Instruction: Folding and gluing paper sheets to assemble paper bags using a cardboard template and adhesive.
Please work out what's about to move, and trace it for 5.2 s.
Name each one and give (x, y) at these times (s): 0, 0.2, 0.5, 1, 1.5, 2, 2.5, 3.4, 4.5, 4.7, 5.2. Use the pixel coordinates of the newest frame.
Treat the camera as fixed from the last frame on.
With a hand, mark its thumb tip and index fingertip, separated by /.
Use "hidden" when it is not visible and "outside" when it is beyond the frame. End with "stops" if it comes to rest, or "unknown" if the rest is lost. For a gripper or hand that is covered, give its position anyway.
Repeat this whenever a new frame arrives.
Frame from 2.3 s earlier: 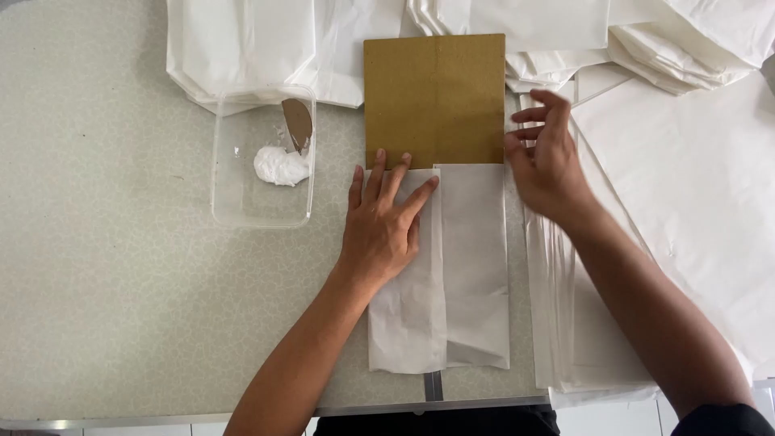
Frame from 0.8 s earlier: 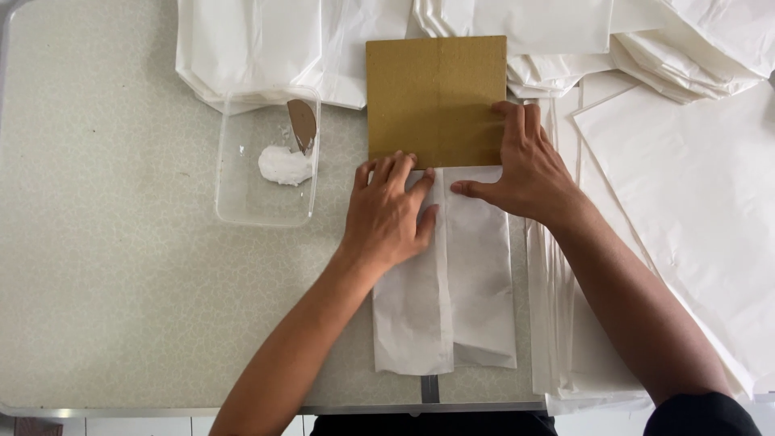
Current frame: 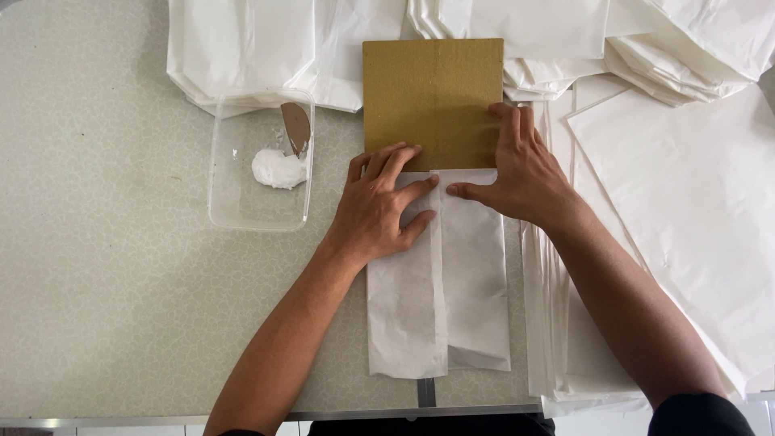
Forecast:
left hand: (431, 211)/(434, 184) (432, 221)/(431, 189) (430, 227)/(430, 188) (433, 231)/(428, 179) (423, 227)/(435, 168) (417, 232)/(435, 168) (416, 231)/(433, 164) (419, 206)/(427, 151) (421, 208)/(424, 153) (420, 210)/(422, 150) (434, 227)/(422, 148)
right hand: (448, 191)/(492, 113) (444, 197)/(478, 111) (436, 262)/(438, 161) (430, 281)/(415, 186) (442, 316)/(410, 219) (436, 325)/(411, 238) (409, 345)/(405, 216) (450, 209)/(438, 181) (479, 249)/(446, 227) (491, 280)/(436, 256) (479, 303)/(430, 282)

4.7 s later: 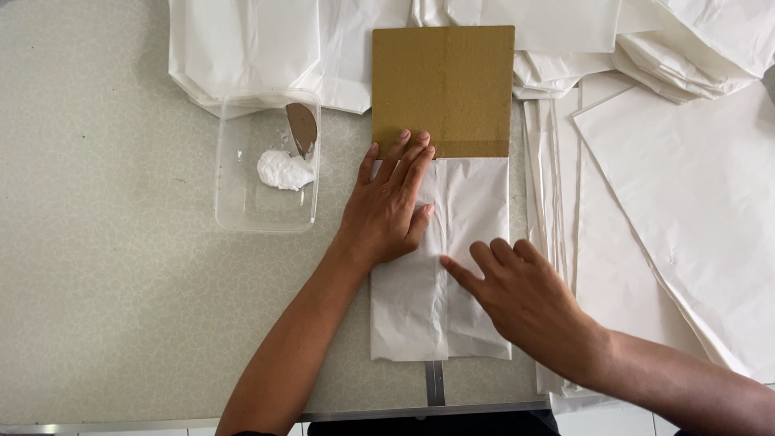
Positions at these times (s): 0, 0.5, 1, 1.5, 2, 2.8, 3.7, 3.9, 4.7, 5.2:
left hand: (428, 208)/(431, 148) (441, 226)/(431, 146) (444, 225)/(431, 145) (440, 227)/(433, 148) (440, 229)/(433, 148) (440, 229)/(433, 148) (426, 209)/(429, 146) (427, 207)/(429, 145) (417, 198)/(429, 142) (416, 193)/(421, 140)
right hand: (500, 278)/(445, 255) (487, 301)/(439, 281) (475, 393)/(465, 395) (433, 352)/(427, 296) (437, 308)/(440, 266) (438, 328)/(441, 278) (459, 163)/(477, 165) (451, 167)/(471, 162) (306, 120)/(314, 104) (339, 136)/(347, 132)

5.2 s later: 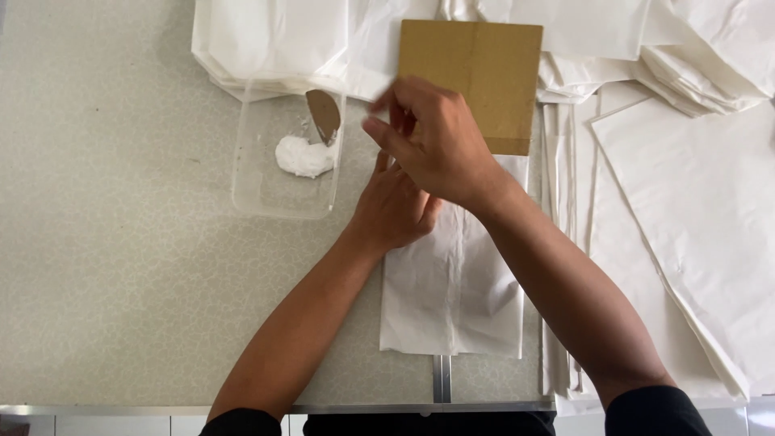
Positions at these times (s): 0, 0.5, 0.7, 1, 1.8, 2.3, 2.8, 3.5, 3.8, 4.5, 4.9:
brown cardboard template: (467, 88) (467, 90) (466, 89) (473, 84) (385, 279) (468, 398) (465, 366) (459, 361) (451, 360) (448, 359) (448, 365)
white folded paper bag: (455, 253) (453, 253) (447, 260) (485, 271) (687, 155) (478, 217) (477, 206) (475, 204) (472, 206) (467, 209) (460, 221)
left hand: (434, 188)/(443, 136) (437, 173)/(436, 183) (449, 183)/(449, 175) (411, 163)/(382, 127) (402, 139)/(420, 145) (436, 168)/(420, 131) (422, 177)/(402, 133) (419, 170)/(397, 130) (419, 169)/(396, 135) (421, 169)/(407, 139) (421, 186)/(428, 153)
right hand: (368, 123)/(376, 120) (495, 123)/(538, 105) (506, 118)/(532, 115) (543, 90)/(555, 95) (341, 209)/(390, 192) (401, 388)/(424, 352) (484, 111)/(487, 88) (472, 123)/(487, 131) (478, 156)/(473, 121) (486, 183)/(467, 148) (475, 225)/(453, 172)

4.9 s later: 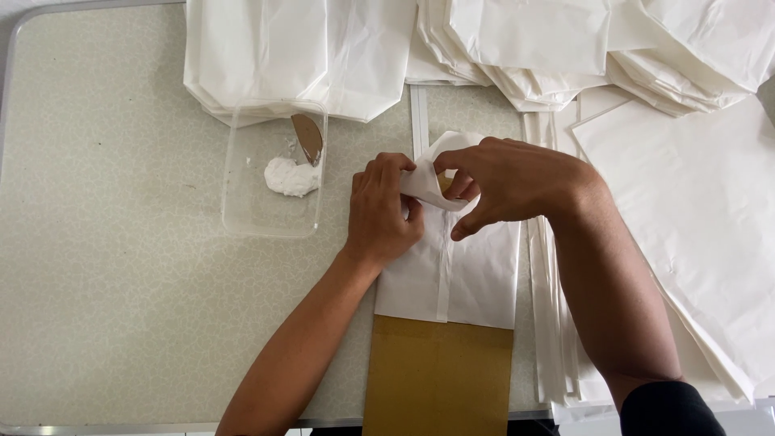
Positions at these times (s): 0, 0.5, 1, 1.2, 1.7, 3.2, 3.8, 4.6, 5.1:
brown cardboard template: (440, 379) (440, 374) (446, 364) (441, 371) stops
white folded paper bag: (447, 235) (446, 222) (450, 212) (450, 213) (448, 212) (448, 213) (449, 216) (447, 224) (445, 225)
left hand: (408, 202)/(411, 170) (406, 183)/(405, 178) (403, 178)/(399, 171) (408, 177)/(400, 163) (408, 175)/(396, 155) (409, 175)/(397, 160) (411, 177)/(396, 155) (407, 190)/(404, 168) (408, 197)/(414, 185)
right hand: (456, 240)/(435, 188) (456, 209)/(457, 150) (472, 187)/(489, 124) (449, 179)/(463, 128) (413, 132)/(422, 144) (495, 137)/(514, 112) (404, 139)/(458, 155) (388, 164)/(442, 197) (401, 189)/(456, 210)

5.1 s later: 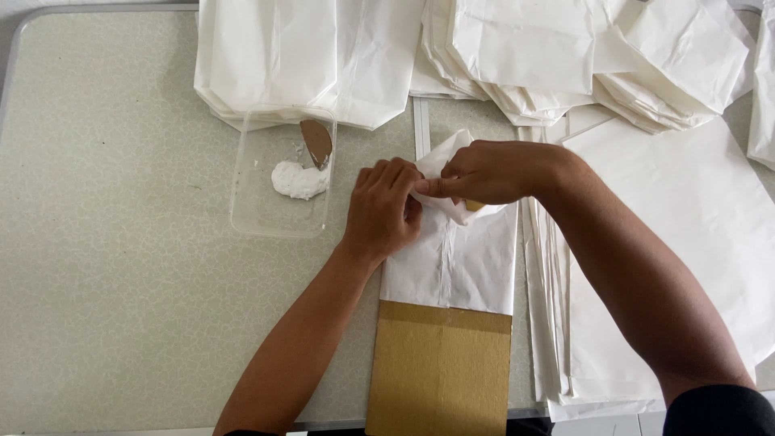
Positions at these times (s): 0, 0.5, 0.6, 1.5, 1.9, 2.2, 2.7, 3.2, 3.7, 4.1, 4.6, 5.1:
left hand: (410, 200)/(418, 188) (425, 196)/(423, 194) (427, 195)/(421, 197) (449, 236)/(454, 186) (453, 229)/(453, 179) (446, 240)/(454, 178) (442, 242)/(456, 179) (453, 237)/(452, 178) (454, 245)/(452, 174) (453, 258)/(446, 184) (444, 189)/(446, 185) (443, 184)/(449, 179)
right hand: (411, 187)/(458, 211) (451, 190)/(458, 189) (491, 156)/(497, 150) (470, 229)/(466, 201) (479, 203)/(468, 178) (468, 215)/(464, 163) (466, 218)/(467, 156) (466, 220)/(462, 160) (464, 216)/(454, 152) (451, 207)/(451, 144) (471, 198)/(490, 188) (471, 184)/(475, 169)

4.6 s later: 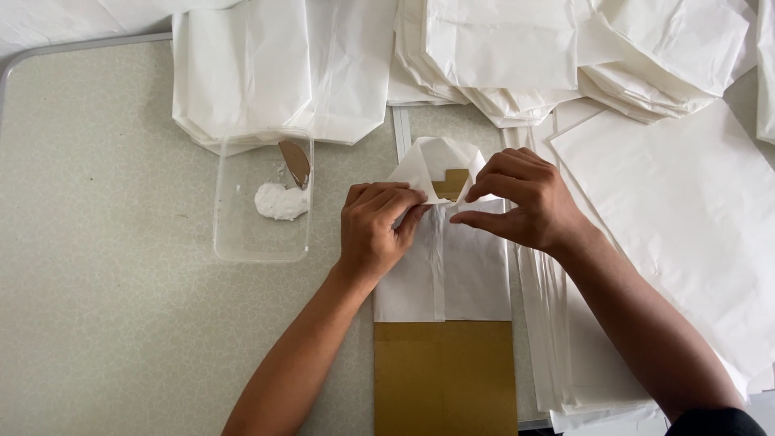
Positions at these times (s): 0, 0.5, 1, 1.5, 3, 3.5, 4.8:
left hand: (425, 203)/(426, 200) (423, 199)/(428, 194) (438, 205)/(441, 200) (438, 209)/(440, 213) (457, 253)/(431, 256) (443, 264)/(435, 262) (438, 274)/(434, 274)
right hand: (451, 212)/(470, 201) (450, 198)/(451, 184) (448, 192)/(448, 194) (445, 221)/(443, 174) (447, 227)/(446, 179) (447, 226)/(446, 179) (442, 242)/(445, 178)

